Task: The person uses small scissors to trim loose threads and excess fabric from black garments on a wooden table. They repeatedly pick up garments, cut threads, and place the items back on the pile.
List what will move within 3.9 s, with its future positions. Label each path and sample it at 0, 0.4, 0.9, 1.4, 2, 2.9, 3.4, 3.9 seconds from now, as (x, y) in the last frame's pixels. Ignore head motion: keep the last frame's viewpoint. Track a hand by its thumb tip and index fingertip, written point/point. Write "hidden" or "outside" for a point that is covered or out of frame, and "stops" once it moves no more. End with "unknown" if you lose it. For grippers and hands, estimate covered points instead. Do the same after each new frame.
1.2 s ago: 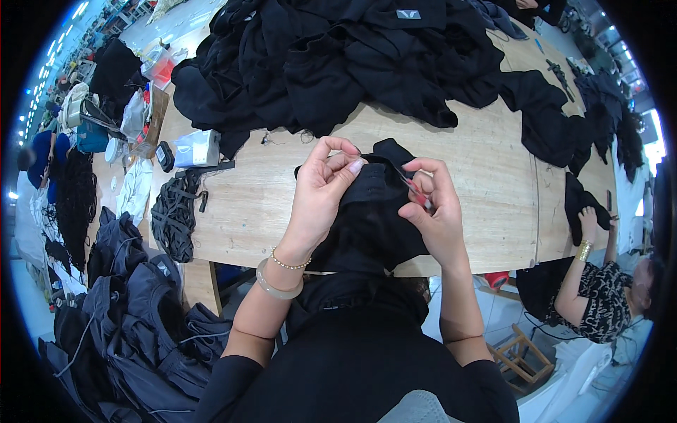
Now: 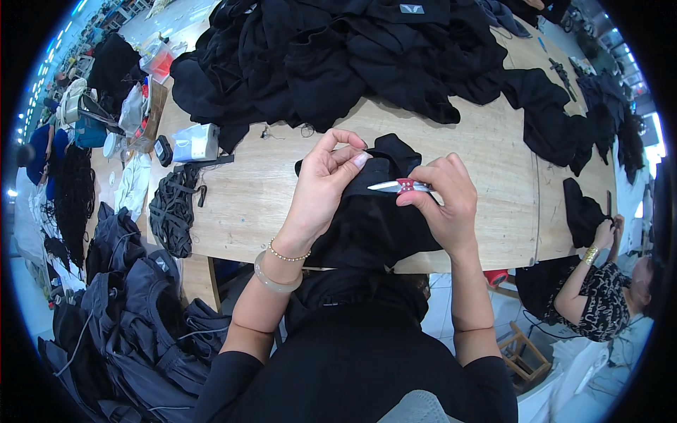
small red-handled thread snips: (402, 186) (385, 185) (415, 181) (440, 178) (409, 210) (367, 204) (395, 201) (405, 197)
left hand: (364, 156)/(361, 145) (345, 182)/(347, 161) (311, 199)/(292, 191) (328, 210)/(316, 196) (362, 209)/(371, 205) (348, 203)/(353, 202) (359, 199)/(367, 199) (358, 200)/(367, 200)
right hand: (398, 202)/(420, 172) (386, 189)/(391, 170) (444, 175)/(445, 179) (420, 178)/(433, 176) (399, 216)/(413, 211) (366, 208)/(371, 199) (381, 200)/(388, 195) (397, 205)/(407, 193)

